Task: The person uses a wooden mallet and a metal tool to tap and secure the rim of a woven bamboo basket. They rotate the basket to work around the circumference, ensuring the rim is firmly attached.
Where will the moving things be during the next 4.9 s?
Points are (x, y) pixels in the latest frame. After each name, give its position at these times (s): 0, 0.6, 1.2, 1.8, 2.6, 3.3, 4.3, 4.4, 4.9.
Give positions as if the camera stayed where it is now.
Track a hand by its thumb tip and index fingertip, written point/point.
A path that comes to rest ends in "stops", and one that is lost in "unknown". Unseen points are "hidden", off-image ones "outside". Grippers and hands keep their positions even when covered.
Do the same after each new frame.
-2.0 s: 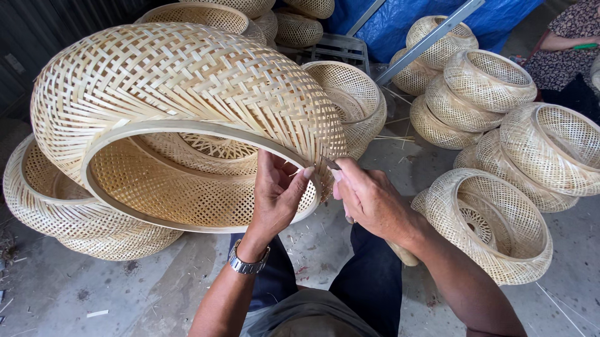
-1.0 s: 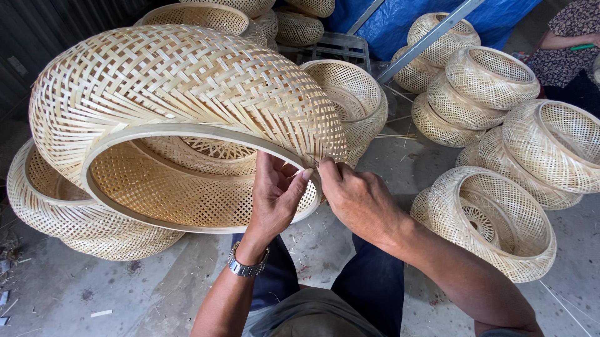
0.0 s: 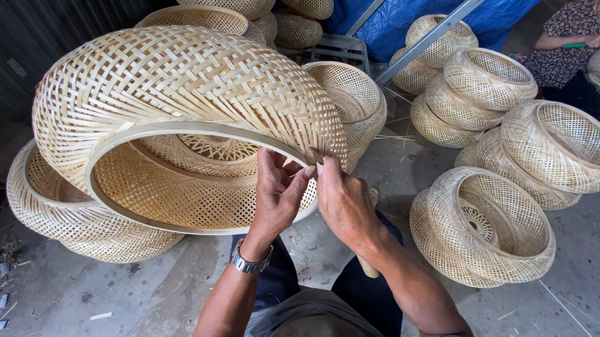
metal knife with wooden handle: (345, 213) (345, 215) (346, 214) (352, 195) (353, 185) (361, 204) (358, 206) (356, 207) (362, 196)
left hand: (311, 168)/(289, 138) (311, 169)/(290, 140) (312, 168)/(288, 138) (304, 168)/(281, 137) (293, 168)/(264, 132) (296, 170)/(268, 134) (306, 176)/(281, 142) stops
right hand: (320, 172)/(324, 161) (319, 170)/(319, 168) (322, 170)/(322, 172) (322, 166)/(315, 167) (317, 163)/(312, 144) (323, 172)/(320, 164) (315, 167)/(322, 177) (316, 166)/(320, 178) (322, 173)/(328, 179)

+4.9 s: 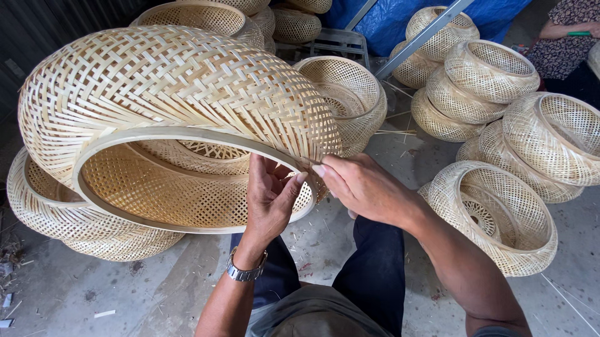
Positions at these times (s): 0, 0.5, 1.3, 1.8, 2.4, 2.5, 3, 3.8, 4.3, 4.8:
round woven bamboo basket: (179, 124) (178, 125) (177, 126) (176, 127) (177, 128) (177, 128) (178, 128) (179, 127) (194, 122) (197, 121)
metal knife with wooden handle: (361, 195) (355, 197) (350, 183) (337, 171) (338, 171) (338, 171) (338, 170) (361, 191) (379, 176) (398, 159)
left hand: (304, 176)/(276, 138) (300, 175)/(267, 134) (300, 177)/(272, 138) (305, 180)/(280, 141) (308, 183)/(283, 143) (309, 183)/(282, 142) (310, 182)/(286, 145) (305, 182)/(278, 142) (219, 130)/(228, 126) (228, 125)/(239, 122)
right hand: (320, 171)/(327, 177) (320, 182)/(309, 145) (312, 165)/(314, 146) (303, 161)/(318, 135) (307, 158)/(320, 143) (306, 157)/(321, 141) (307, 159)/(320, 136) (322, 166)/(322, 139) (328, 152)/(339, 102) (320, 168)/(299, 128)

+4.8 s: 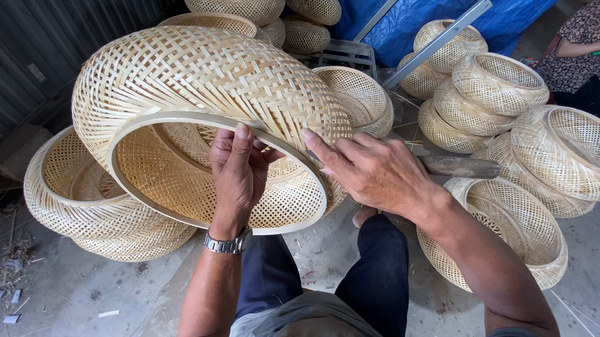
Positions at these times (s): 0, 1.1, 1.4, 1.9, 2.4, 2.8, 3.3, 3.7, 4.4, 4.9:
round woven bamboo basket: (212, 124) (215, 126) (216, 127) (217, 127) (223, 128) (219, 128) (232, 130) (250, 130) (261, 128) (256, 130)
metal knife with wooden handle: (405, 163) (397, 163) (392, 167) (398, 156) (403, 158) (399, 141) (388, 146) (405, 166) (414, 187) (405, 186)
left hand: (242, 128)/(252, 126) (244, 134)/(258, 127) (247, 133)/(261, 127) (250, 135)/(263, 128) (255, 136)/(268, 129) (245, 137)/(256, 136) (256, 140)/(267, 139) (187, 117)/(203, 107) (250, 120)/(257, 116) (246, 121)/(255, 117)
right hand: (328, 171)/(309, 132) (322, 175)/(298, 154) (331, 157)/(307, 136) (333, 163)/(310, 118) (326, 147)/(304, 129) (368, 114)/(372, 88) (334, 160)/(352, 94) (357, 157)/(372, 105) (352, 168)/(355, 114) (349, 162)/(347, 120)

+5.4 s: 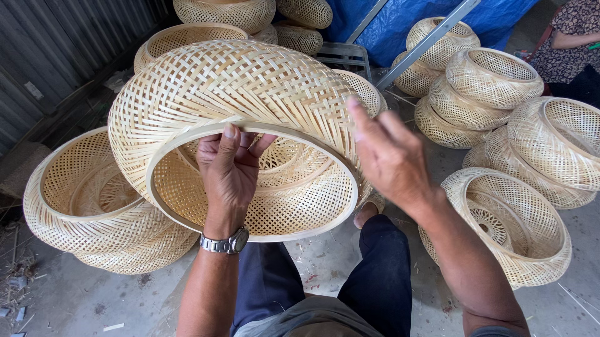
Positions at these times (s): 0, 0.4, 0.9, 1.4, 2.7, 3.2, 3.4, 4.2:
round woven bamboo basket: (242, 134) (241, 129) (226, 108) (231, 125) (233, 150) stops
metal knife with wooden handle: (398, 173) (415, 193) (352, 256) (369, 228) (362, 184) (379, 190) (373, 185) (365, 185)
left hand: (229, 129)/(236, 125) (218, 109)/(222, 105) (226, 69)/(231, 68) (209, 107)/(221, 102) (210, 124)/(222, 117) (203, 122)/(216, 113) (201, 122)/(212, 113) (207, 125)/(218, 119)
right hand: (357, 133)/(353, 104) (388, 137)/(383, 150) (352, 204)/(331, 213) (364, 189)/(347, 197) (327, 163)/(323, 139) (363, 141)/(364, 119) (346, 155)/(352, 126) (333, 165)/(328, 140)

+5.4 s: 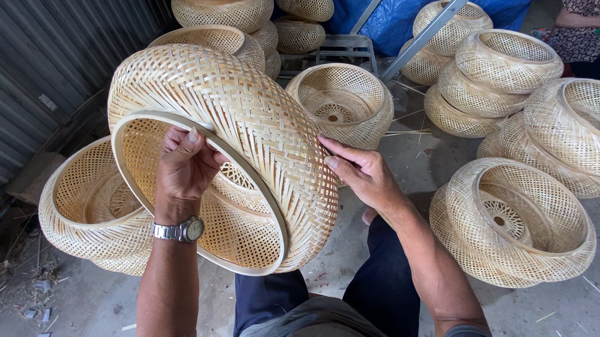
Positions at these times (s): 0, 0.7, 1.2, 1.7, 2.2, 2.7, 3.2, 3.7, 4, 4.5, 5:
round woven bamboo basket: (223, 154) (219, 156) (219, 157) (224, 158) (226, 159) (233, 164) (229, 148) (237, 162) (238, 168) stops
metal knife with wooden handle: (366, 176) (375, 180) (365, 173) (370, 147) (386, 134) (372, 136) (411, 163) (378, 175) (376, 174) (374, 190) (375, 185)
left hand: (195, 132)/(205, 123) (191, 131)/(201, 123) (197, 132)/(208, 126) (211, 136)/(224, 129) (208, 137)/(219, 131) (205, 138)/(210, 133) (223, 122)/(229, 115) (223, 141)/(221, 143) (228, 141)/(227, 144) (232, 140)/(228, 144) (237, 140)/(232, 145)
right hand: (329, 162)/(320, 139) (342, 151)/(335, 120) (327, 156)/(316, 130) (318, 149)/(300, 102) (314, 151)/(283, 129) (329, 122)/(314, 99) (359, 138)/(360, 97) (323, 180)/(310, 135) (318, 179)/(300, 141) (330, 185)/(314, 156) (318, 188)/(301, 164)

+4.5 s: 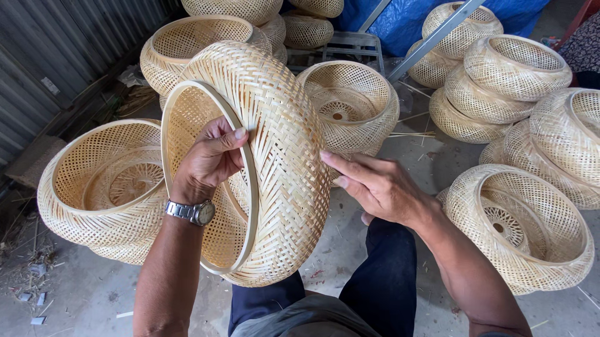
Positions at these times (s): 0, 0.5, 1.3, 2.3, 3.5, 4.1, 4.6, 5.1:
round woven bamboo basket: (246, 161) (248, 159) (217, 123) (212, 122) (206, 126) (195, 124) stops
metal knife with wooden handle: (384, 187) (384, 182) (377, 174) (380, 186) (362, 180) (339, 139) (344, 142) (333, 149)
left hand: (241, 130)/(236, 135) (245, 131)/(240, 136) (267, 114)/(266, 107) (241, 123)/(242, 111) (241, 124)/(241, 114) (252, 131)/(252, 118) (261, 135)/(263, 121) (266, 137)/(263, 121)
right hand: (339, 181)/(325, 150) (326, 183)/(311, 158) (338, 153)/(351, 119) (355, 153)/(356, 152) (335, 164)/(339, 134) (303, 123)/(316, 85) (310, 124)/(317, 99) (312, 128)/(334, 89)

